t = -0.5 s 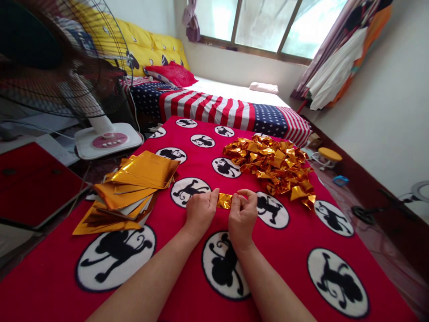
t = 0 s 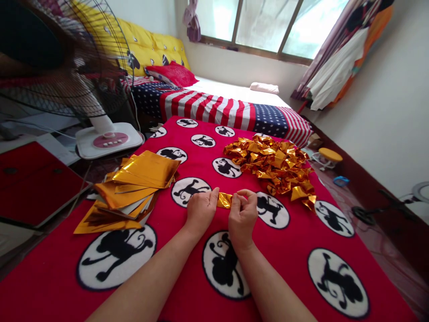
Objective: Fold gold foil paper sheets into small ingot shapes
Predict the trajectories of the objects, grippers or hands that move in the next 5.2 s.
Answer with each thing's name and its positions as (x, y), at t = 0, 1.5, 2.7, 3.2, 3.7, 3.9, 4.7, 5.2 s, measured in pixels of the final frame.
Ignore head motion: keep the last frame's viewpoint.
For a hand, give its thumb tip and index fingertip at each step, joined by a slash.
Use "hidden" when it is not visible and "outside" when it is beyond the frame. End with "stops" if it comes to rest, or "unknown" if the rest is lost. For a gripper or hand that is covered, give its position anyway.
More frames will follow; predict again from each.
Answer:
right hand: (236, 196)/(238, 195) (236, 193)/(234, 197) (233, 195)/(230, 200) (232, 195)/(230, 202) (232, 195)/(230, 202) (233, 194)/(230, 202) (234, 194)/(229, 207) (236, 195)/(229, 209)

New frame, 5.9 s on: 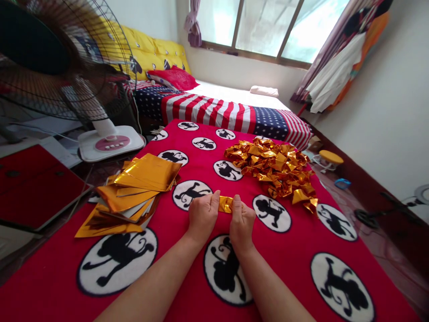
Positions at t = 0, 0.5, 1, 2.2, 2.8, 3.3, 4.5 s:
small folded gold foil ingot: (226, 204) (228, 198) (227, 191) (223, 187) (280, 158) hidden hidden
left hand: (218, 192)/(215, 209) (216, 190)/(215, 202) (215, 195)/(219, 192) (214, 190)/(210, 185) (217, 193)/(217, 191) (219, 193)/(220, 192) (170, 177)/(159, 168)
right hand: (237, 198)/(235, 217) (241, 195)/(240, 211) (239, 195)/(238, 194) (236, 197)/(235, 193) (278, 155)/(277, 156) (306, 136)/(306, 138) (211, 209)/(209, 206)

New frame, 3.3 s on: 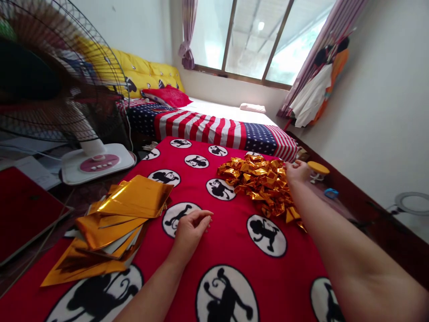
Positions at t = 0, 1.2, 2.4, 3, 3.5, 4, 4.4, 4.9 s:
gold foil sheet with white back: (136, 196) (133, 197) (220, 237) (215, 223) (216, 218) (219, 220) (217, 216) (221, 223)
left hand: (211, 217)/(212, 216) (160, 200)/(149, 190) (209, 219)/(214, 215) (205, 219)/(204, 205) (216, 230)/(215, 220) (215, 224)/(214, 218) (213, 217)/(200, 195) (215, 221)/(212, 219)
right hand: (292, 155)/(293, 156) (204, 236)/(201, 233) (232, 229)/(229, 223) (228, 232)/(220, 224) (227, 225)/(223, 226) (227, 224)/(231, 213) (226, 221)/(229, 229) (229, 222)/(225, 221)

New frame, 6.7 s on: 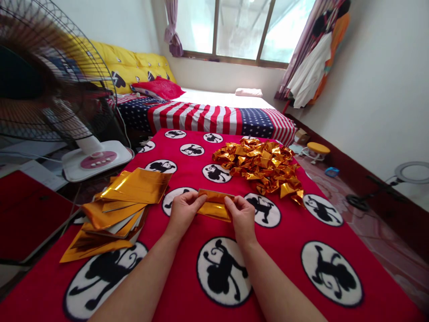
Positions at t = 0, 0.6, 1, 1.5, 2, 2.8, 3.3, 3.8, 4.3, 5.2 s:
left hand: (207, 197)/(206, 199) (206, 196)/(205, 199) (205, 196)/(205, 198) (205, 196)/(204, 200) (204, 196)/(203, 202) (204, 197)/(204, 198) (205, 196)/(204, 199) (205, 197)/(204, 200) (203, 200)/(202, 205) (209, 210)/(208, 201)
right hand: (227, 197)/(231, 208) (228, 197)/(230, 207) (229, 197)/(228, 204) (228, 197)/(228, 205) (229, 197)/(229, 207) (228, 198)/(228, 202) (229, 197)/(228, 203) (230, 196)/(229, 204) (225, 198)/(225, 206) (226, 196)/(229, 200)

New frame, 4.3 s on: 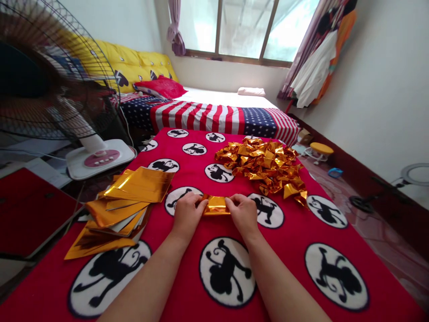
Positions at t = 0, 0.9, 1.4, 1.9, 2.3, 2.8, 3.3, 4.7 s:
gold foil sheet with white back: (217, 205) (217, 206) (216, 206) (218, 207) (219, 207) (214, 209) (218, 208) (218, 196)
left hand: (205, 200)/(204, 204) (211, 209)/(211, 201) unknown
right hand: (228, 197)/(228, 206) (228, 196)/(231, 200) (181, 196)/(192, 182) (179, 202)/(194, 184) (189, 208)/(204, 188) (210, 217)/(223, 192) (178, 224)/(197, 191) (228, 194)/(241, 182)

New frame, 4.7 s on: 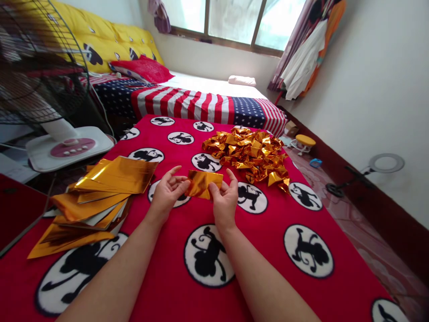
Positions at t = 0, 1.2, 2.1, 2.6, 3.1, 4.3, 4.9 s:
gold foil sheet with white back: (204, 184) (190, 173) (194, 175) (199, 175) (207, 173) (191, 174) (202, 182)
left hand: (190, 182)/(181, 167) (192, 182)/(190, 187) (194, 183)/(186, 194) (195, 183)/(189, 195) (177, 174)/(173, 190) (194, 182)/(190, 193) (176, 173)/(185, 177)
right hand: (213, 182)/(227, 170) (200, 186)/(202, 185) (203, 185)/(202, 195) (202, 187)/(202, 195) (212, 185)/(212, 193) (210, 182)/(208, 189) (212, 186)/(215, 194)

